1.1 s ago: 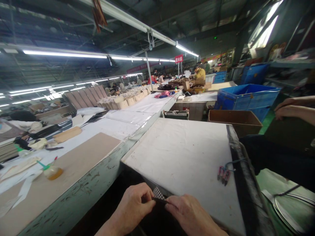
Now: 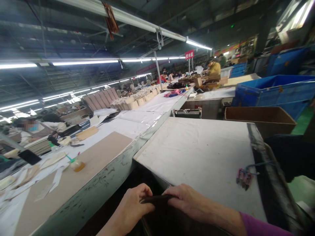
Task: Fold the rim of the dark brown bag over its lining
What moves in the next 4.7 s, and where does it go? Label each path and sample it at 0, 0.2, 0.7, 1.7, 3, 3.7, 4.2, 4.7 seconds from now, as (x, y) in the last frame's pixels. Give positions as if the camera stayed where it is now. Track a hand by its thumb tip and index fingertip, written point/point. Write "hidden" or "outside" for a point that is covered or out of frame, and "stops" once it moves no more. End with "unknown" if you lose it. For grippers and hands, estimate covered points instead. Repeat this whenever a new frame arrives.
dark brown bag: (162, 218) (163, 217) (167, 217) (169, 217) (162, 218) stops
left hand: (152, 208)/(150, 201) (155, 204)/(153, 201) (156, 201)/(157, 202) (158, 198)/(158, 204) (154, 206)/(155, 204) (148, 203)/(148, 203) (146, 202)/(150, 205) (150, 200)/(148, 202)
right hand: (173, 205)/(165, 206) (173, 204)/(166, 206) (174, 200)/(166, 202) (172, 202)/(168, 206) (166, 203)/(167, 208) stops

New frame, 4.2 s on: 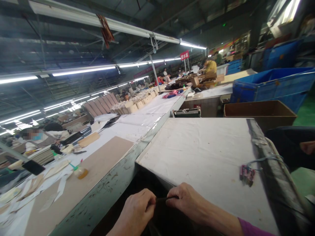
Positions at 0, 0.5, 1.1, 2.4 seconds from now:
dark brown bag: (166, 220) (166, 221) (166, 224) (172, 223)
left hand: (150, 205)/(153, 207) (153, 203)/(152, 205) (158, 215)/(157, 209) (156, 203)/(156, 215)
right hand: (169, 204)/(170, 208) (169, 205)/(168, 210) (170, 209)/(160, 209) (180, 203)/(185, 212)

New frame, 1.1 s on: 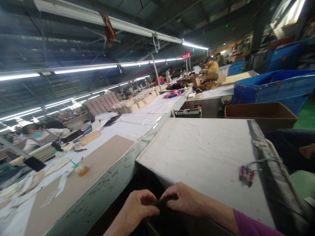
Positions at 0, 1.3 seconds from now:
left hand: (159, 212)/(158, 206) (157, 201)/(156, 212)
right hand: (170, 207)/(160, 206) (180, 201)/(185, 210)

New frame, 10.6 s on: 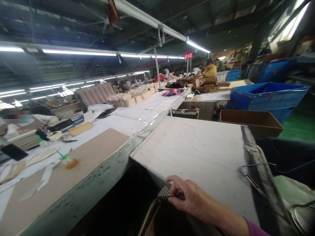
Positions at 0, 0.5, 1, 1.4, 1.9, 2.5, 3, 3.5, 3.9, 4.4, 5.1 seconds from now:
dark brown bag: (165, 220) (157, 234) outside outside outside outside outside outside outside outside outside
right hand: (172, 201)/(165, 186) (163, 198)/(160, 203) (146, 213)/(146, 221) (129, 217)/(131, 226) (127, 224)/(128, 234) (131, 222)/(130, 231) (134, 224)/(133, 232) (135, 223)/(133, 230) (140, 223)/(135, 231) (141, 223)/(135, 230) (127, 235)/outside

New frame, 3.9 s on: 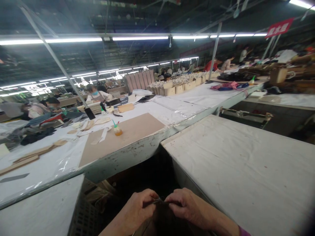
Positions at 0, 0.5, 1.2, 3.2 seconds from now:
dark brown bag: (162, 220) (167, 223) (160, 234) hidden
left hand: (157, 205)/(159, 206) (156, 208)/(162, 215) (156, 211)/(161, 212) unknown
right hand: (172, 208)/(166, 211) (175, 209)/(167, 210) (161, 210)/(162, 213) unknown

